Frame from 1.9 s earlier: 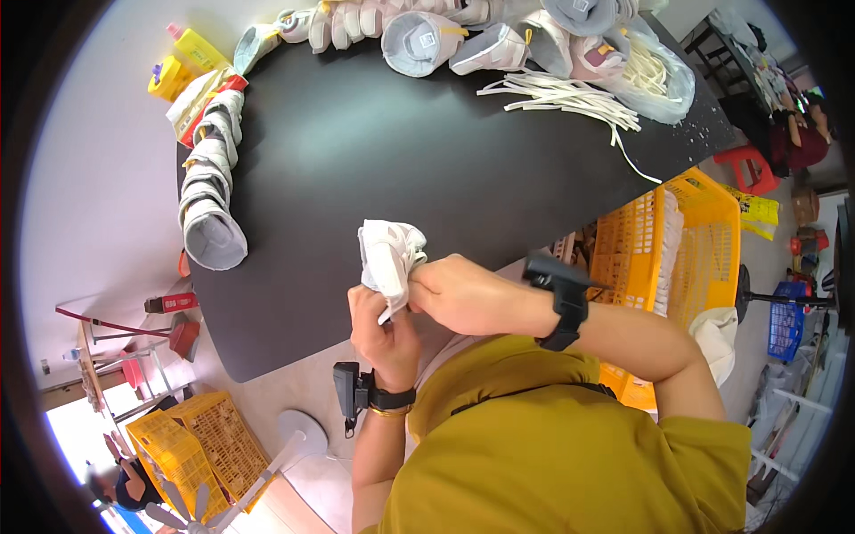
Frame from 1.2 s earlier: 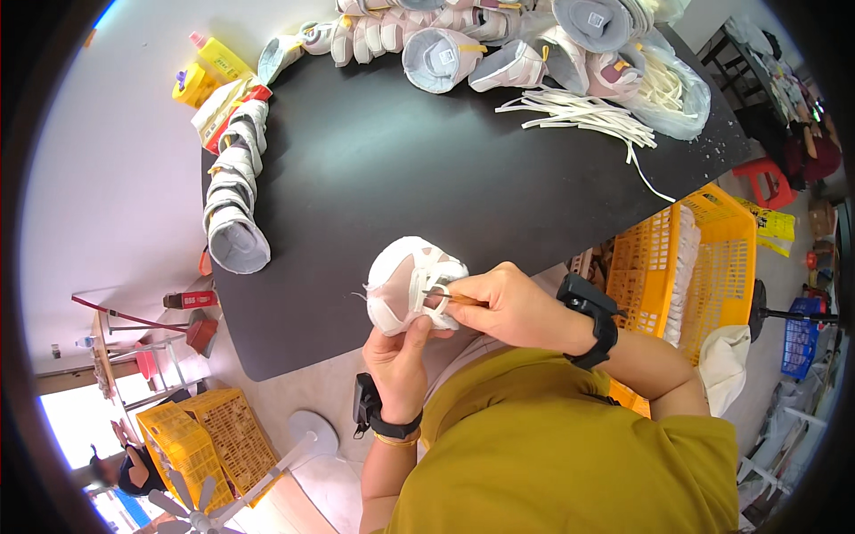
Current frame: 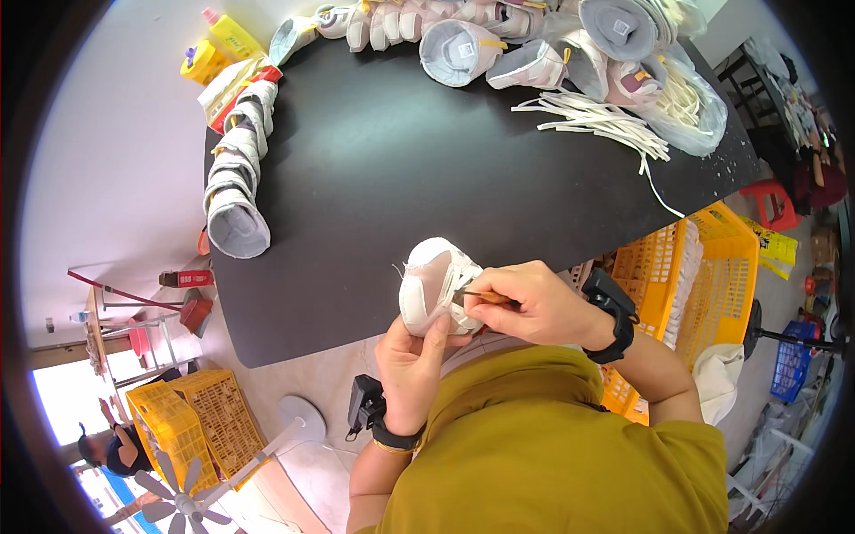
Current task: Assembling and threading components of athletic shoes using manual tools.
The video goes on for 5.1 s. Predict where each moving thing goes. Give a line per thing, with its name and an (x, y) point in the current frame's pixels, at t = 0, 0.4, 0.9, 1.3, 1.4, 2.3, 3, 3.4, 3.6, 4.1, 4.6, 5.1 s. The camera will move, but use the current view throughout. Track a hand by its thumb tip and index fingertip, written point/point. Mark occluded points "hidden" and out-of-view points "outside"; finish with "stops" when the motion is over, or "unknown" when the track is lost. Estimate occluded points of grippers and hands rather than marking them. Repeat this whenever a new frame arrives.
white and pink shoe upper: (438, 286) (436, 284) (418, 280) (405, 279) (404, 280) (419, 276) (414, 284) (422, 282) (420, 286) (430, 282) (464, 303) (445, 276)
wooden-handled lacing hook: (490, 298) (471, 301) (480, 293) (452, 313) (452, 313) hidden (457, 305) (470, 297) (470, 291) (483, 293) hidden hidden
left hand: (445, 319)/(444, 301) (449, 323)/(444, 303) (433, 314)/(421, 292) (422, 313)/(406, 291) (422, 314)/(405, 291) (423, 311)/(419, 297) (418, 318)/(421, 302) (426, 317)/(429, 301) (425, 319)/(424, 302) (436, 326)/(436, 306) (438, 331)/(453, 313) (420, 319)/(430, 287)
right hand: (474, 315)/(478, 306) (468, 314)/(474, 300) (479, 314)/(476, 301) (470, 328)/(468, 316) (470, 326)/(468, 317) (437, 305)/(439, 313) (449, 312)/(441, 308) (451, 305)/(447, 311) (450, 292)/(445, 299) (471, 294)/(466, 303) (491, 299)/(467, 282) (476, 287)/(457, 266)

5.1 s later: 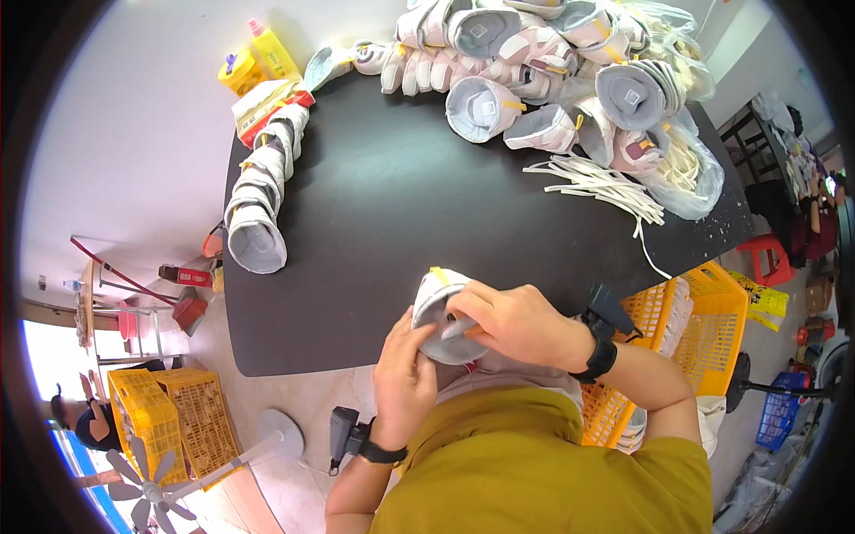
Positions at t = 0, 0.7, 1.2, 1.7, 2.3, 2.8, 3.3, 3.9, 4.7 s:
left hand: (418, 353)/(431, 324) (424, 330)/(387, 290) (420, 326)/(392, 290) (427, 324)/(409, 292) (438, 327)/(415, 287) (429, 318)/(412, 288) (421, 311)/(414, 296) (399, 331)/(411, 291) (437, 346)/(433, 295)
right hand: (473, 329)/(459, 309) (472, 318)/(472, 308) (465, 312)/(465, 303) (453, 325)/(442, 303) (453, 318)/(449, 312) (450, 317)/(449, 307) (448, 314)/(444, 303) (474, 322)/(484, 287) (464, 298)/(470, 287)

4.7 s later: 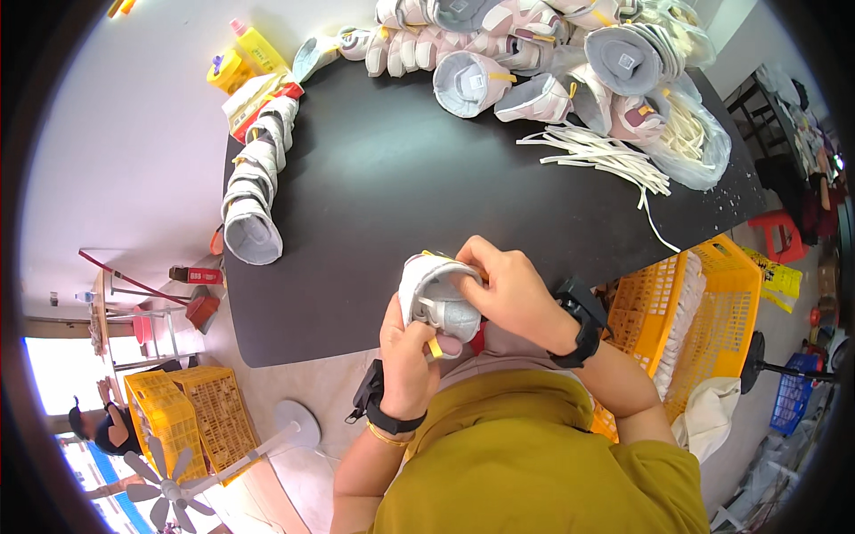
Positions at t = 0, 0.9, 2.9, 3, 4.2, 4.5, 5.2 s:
white and pink shoe upper: (440, 296) (435, 286) (423, 288) (422, 286) (426, 283) (445, 284) (448, 318)
left hand: (433, 329)/(428, 277) (447, 306)/(439, 279) (428, 297)/(429, 278) (428, 294)/(430, 275) (393, 286)/(409, 264) (408, 289)/(433, 271) (414, 324)/(409, 316)
right hand: (459, 278)/(465, 267) (479, 309)/(470, 291) (451, 295)/(449, 285) (452, 292)/(450, 282) (490, 301)/(484, 288) (489, 323)/(470, 305) (480, 341)/(454, 311)

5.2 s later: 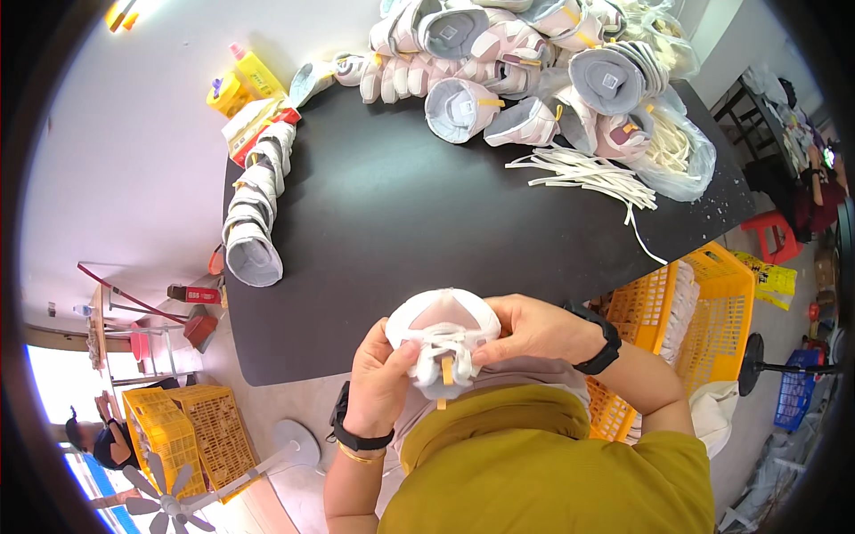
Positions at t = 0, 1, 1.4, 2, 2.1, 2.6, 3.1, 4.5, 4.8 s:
white and pink shoe upper: (444, 336) (447, 401) (318, 360) (271, 270) (265, 275) (251, 282) stops
wooden-handled lacing hook: hidden hidden hidden hidden hidden (457, 226) hidden (533, 205) (483, 287)
white and pink shoe upper: (461, 109) (461, 109) (461, 109) (460, 108) (464, 111) (389, 276) (402, 311) (434, 279) (435, 283)
flat white shoelace: hidden hidden hidden hidden hidden hidden hidden (508, 206) (488, 241)
left hand: (411, 343)/(407, 335) (402, 398)/(418, 386) (314, 365)/(320, 354) (263, 277)/(254, 270) (258, 288)/(243, 275) (350, 323)/(353, 290) (373, 303)/(379, 314) (426, 294)/(434, 286) (439, 306)/(439, 290)
right hand: (474, 358)/(449, 330) (475, 420)/(458, 403) (358, 393)/(331, 390) (475, 163)/(463, 149) (483, 149)/(474, 137) (436, 251)/(424, 254) (428, 325)/(431, 260) (515, 214)/(512, 209) (455, 304)/(457, 298)

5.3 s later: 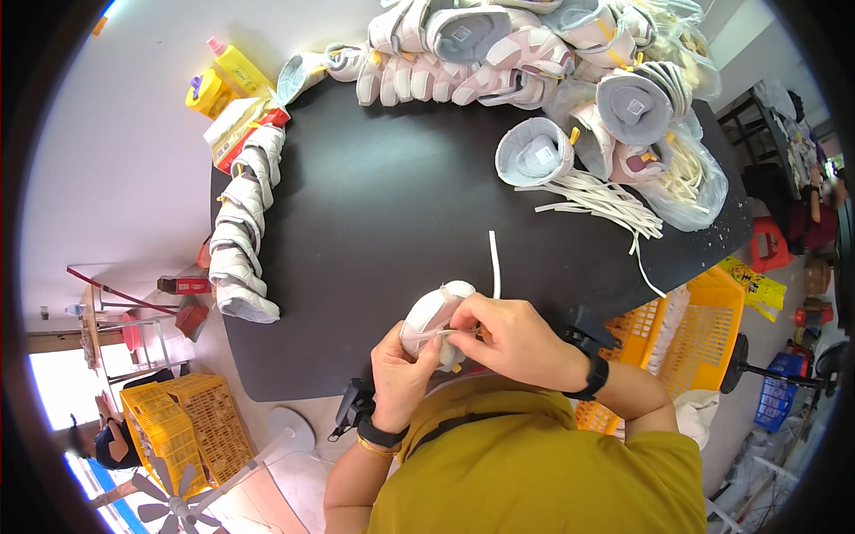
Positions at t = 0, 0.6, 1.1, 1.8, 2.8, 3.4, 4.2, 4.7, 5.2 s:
wooden-handled lacing hook: (473, 331) (458, 347) (455, 343) hidden hidden hidden (476, 324) (486, 333) (494, 359)
white and pink shoe upper: (436, 323) (439, 323) (442, 322) (455, 321) (447, 352) (437, 347) (477, 395) stops
flat white shoelace: (496, 283) (491, 293) (490, 293) (497, 296) (499, 315) (498, 331) (450, 385) (459, 365) (478, 378)
left hand: (440, 338)/(435, 322) (435, 342)/(432, 327) (436, 350)/(432, 333) (434, 351)/(442, 327) (429, 368)/(439, 349) (417, 362)/(428, 339) (440, 402)/(457, 396) (443, 397)/(452, 389) (446, 413)/(461, 402)
right hand: (460, 343)/(466, 326) (474, 357)/(467, 352) (466, 352)/(465, 360) (454, 347)/(457, 369) (446, 379)/(452, 372) (447, 371)/(453, 371) (470, 344)/(461, 349) (462, 350)/(460, 351) (481, 397)/(467, 390)

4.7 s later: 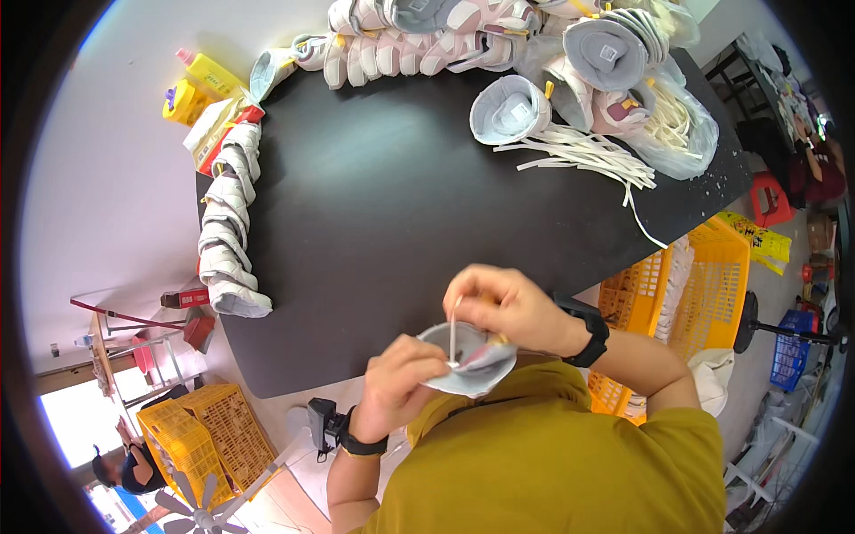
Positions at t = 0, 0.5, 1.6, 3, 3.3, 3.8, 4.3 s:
wooden-handled lacing hook: (478, 299) (490, 327) (451, 333) (475, 326) (473, 328) stops
white and pink shoe upper: (468, 359) (466, 362) (430, 319) (420, 310) (428, 312) (429, 324) (426, 319)
flat white shoelace: (453, 336) (475, 349) (439, 343) (454, 301) (469, 306) (455, 309) (451, 307)
left hand: (442, 373)/(448, 363) (446, 390)/(459, 377) (416, 336)/(425, 324) (426, 343)/(428, 323) (431, 342)/(425, 316) (443, 356)/(438, 332) (436, 351)/(430, 323)
right hand: (454, 320)/(452, 322) (480, 369)/(464, 363) (467, 342)/(449, 327) (461, 328)/(458, 313) (455, 333)/(447, 314) (452, 339)/(445, 330) (448, 330)/(440, 311)

